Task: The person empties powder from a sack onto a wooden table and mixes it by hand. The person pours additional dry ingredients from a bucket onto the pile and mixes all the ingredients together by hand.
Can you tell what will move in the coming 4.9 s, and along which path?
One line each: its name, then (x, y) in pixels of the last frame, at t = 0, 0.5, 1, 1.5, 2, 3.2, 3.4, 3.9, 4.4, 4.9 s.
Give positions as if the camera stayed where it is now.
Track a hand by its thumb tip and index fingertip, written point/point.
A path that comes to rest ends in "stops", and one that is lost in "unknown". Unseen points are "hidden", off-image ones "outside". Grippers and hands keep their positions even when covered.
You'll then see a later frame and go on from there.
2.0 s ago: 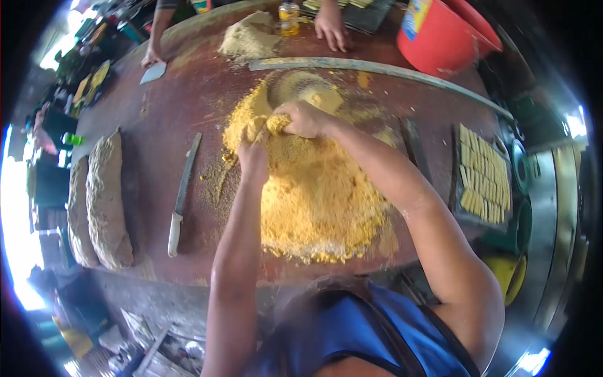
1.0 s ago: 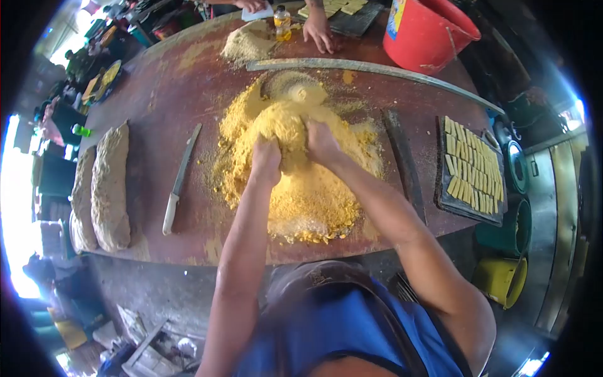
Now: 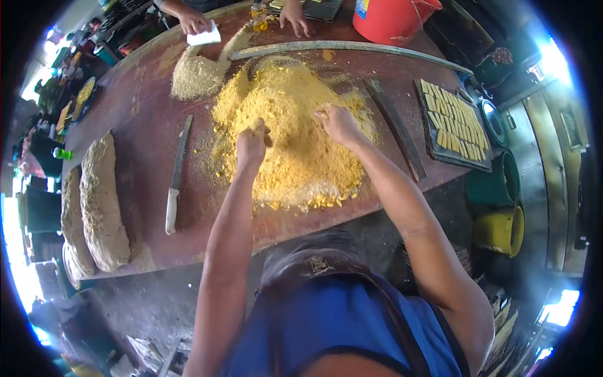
pile of yellow flour mixture: (290, 137) (285, 137) (294, 120) (298, 125) (291, 132) (294, 121) (289, 125) (280, 126) (286, 123) (288, 124)
left hand: (264, 123)/(264, 131) (226, 178)/(232, 176) (288, 125)/(290, 124) (257, 118)/(244, 139) (241, 161)/(235, 150) (233, 140)/(225, 152) (246, 117)/(258, 126) (267, 111)/(267, 119) (217, 121)/(224, 125) (270, 94)/(270, 98)
right hand: (317, 116)/(318, 116) (351, 154)/(362, 139) (316, 114)/(311, 95) (331, 139)/(330, 123) (294, 150)/(294, 134) (338, 82)/(335, 75) (315, 81)/(308, 81) (301, 90)/(297, 86) (293, 65)/(291, 63) (279, 82)/(271, 71)

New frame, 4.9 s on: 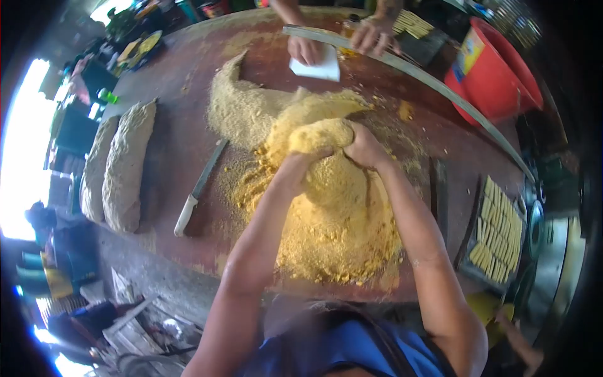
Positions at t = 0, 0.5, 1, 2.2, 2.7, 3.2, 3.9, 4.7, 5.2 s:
pile of yellow flour mixture: (325, 193) (325, 202) (326, 191) (328, 199) (340, 199) (327, 206) (313, 199) (318, 200) (297, 204)
left hand: (320, 150)/(320, 150) (280, 177)/(273, 181) (324, 154)/(319, 162) (327, 181)/(342, 180) (274, 205)/(274, 207) (324, 170)/(331, 171) (279, 196)/(286, 188) (290, 181)/(276, 175) (201, 200)/(190, 187)
right hand: (333, 143)/(331, 123) (394, 197)/(397, 182) (347, 153)/(343, 139) (364, 191)/(376, 173) (393, 170)/(395, 158) (357, 165)/(367, 148) (377, 211)/(391, 201) (347, 138)/(346, 128) (346, 184)/(351, 179)

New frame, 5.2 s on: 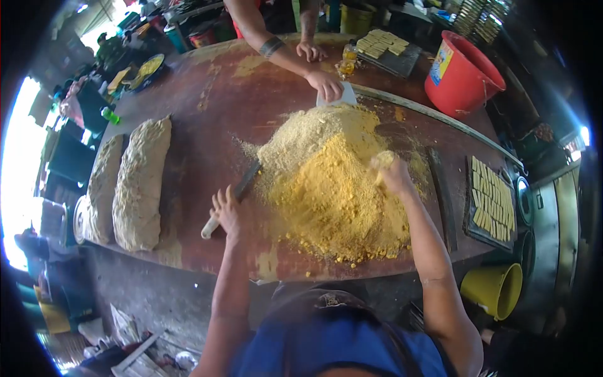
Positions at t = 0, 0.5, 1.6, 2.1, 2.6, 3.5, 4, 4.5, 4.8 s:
pile of yellow flour mixture: (337, 188) (341, 185) (347, 174) (346, 185) (347, 180) (350, 183) (343, 182) (359, 170) (353, 169)
long knife with white handle: (233, 199) (237, 184) (211, 184) stops
left hand: (241, 200)/(230, 187) (225, 211)/(221, 197) (309, 126)/(314, 132) (338, 154)/(333, 149) (313, 161)/(308, 169) (345, 144)/(346, 143) (298, 191)/(300, 190) (359, 158)/(361, 161) (301, 161)/(290, 162)
right hand: (376, 165)/(378, 162) (381, 139)/(383, 137) (334, 124)/(327, 120) (384, 162)/(388, 158) (392, 165)/(396, 154) (386, 146)/(382, 139) (409, 210)/(418, 203) (379, 159)/(377, 145) (390, 135)/(387, 129)

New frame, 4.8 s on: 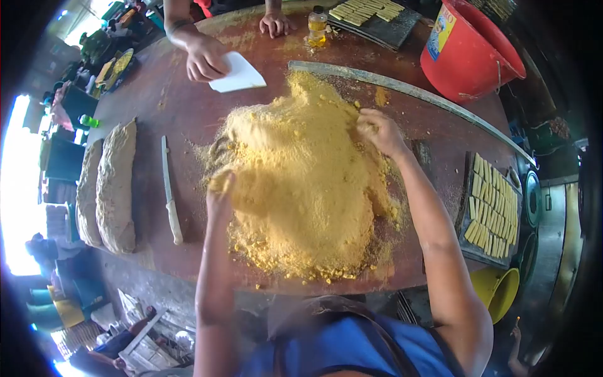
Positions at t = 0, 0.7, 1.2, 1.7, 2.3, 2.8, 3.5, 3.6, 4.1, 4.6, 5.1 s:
pile of yellow flour mixture: (301, 179) (293, 202) (283, 193) (298, 179) (304, 173) (292, 197) (304, 193) (313, 177) (310, 175) (300, 202) (287, 196)
left hand: (235, 175)/(230, 173) (263, 150)/(263, 145) (260, 206)/(271, 208) (221, 154)/(216, 148) (252, 103)/(253, 99) (279, 132)/(283, 134) (256, 169)/(268, 172) (276, 156)/(291, 157) (233, 183)/(244, 185) (276, 150)/(285, 151) (229, 214)/(234, 206)
right hand: (357, 131)/(356, 121) (324, 157)/(323, 145) (345, 223)/(363, 210) (372, 127)/(377, 118) (282, 93)/(278, 91) (298, 130)/(295, 117) (347, 163)/(356, 150) (326, 153)/(332, 137) (353, 118)/(352, 111) (313, 147)/(310, 134) (367, 223)/(385, 211)

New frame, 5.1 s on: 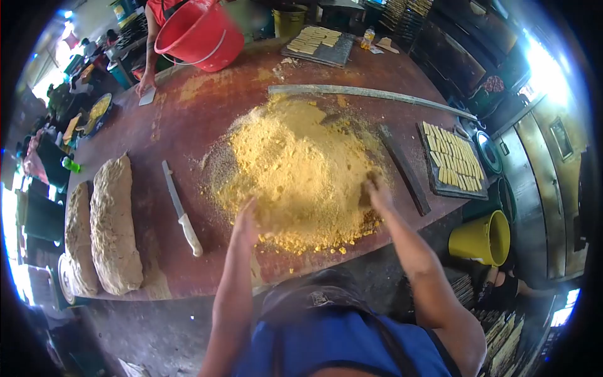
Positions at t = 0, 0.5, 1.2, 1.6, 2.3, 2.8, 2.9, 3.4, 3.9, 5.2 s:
left hand: (258, 195)/(255, 196) (302, 148)/(298, 150) (274, 185)/(249, 179) (263, 129)/(269, 130) (256, 187)/(257, 193) (307, 140)/(300, 145) (269, 146)/(254, 145) (263, 121)/(255, 122) (289, 111)/(289, 110) (270, 164)/(261, 166)
right hand: (365, 180)/(373, 173) (333, 128)/(329, 121) (263, 109)/(257, 104) (283, 139)/(268, 132) (358, 186)/(370, 174) (338, 137)/(337, 126) (355, 123)/(354, 116) (311, 105)/(302, 109) (310, 113)/(314, 116) (339, 135)/(342, 130)

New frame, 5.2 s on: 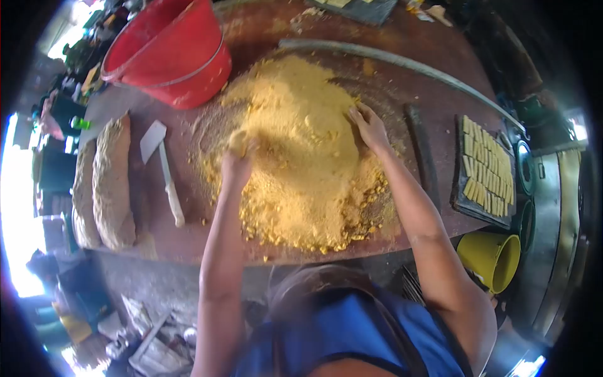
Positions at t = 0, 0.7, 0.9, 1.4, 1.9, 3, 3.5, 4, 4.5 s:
left hand: (254, 142)/(246, 141) (232, 154)/(228, 141) (235, 196)/(233, 187) (243, 212)/(246, 210) (256, 176)/(252, 170) (279, 187)/(281, 187) (295, 164)/(305, 175) (303, 152)/(319, 162) (261, 173)/(269, 179)
right hand: (352, 112)/(358, 105) (277, 213)/(278, 216) (271, 225)/(276, 222) (332, 177)/(327, 171) (356, 161)/(350, 151) (281, 186)/(287, 181) (308, 166)/(310, 159) (319, 153)/(323, 155) (361, 152)/(359, 145)

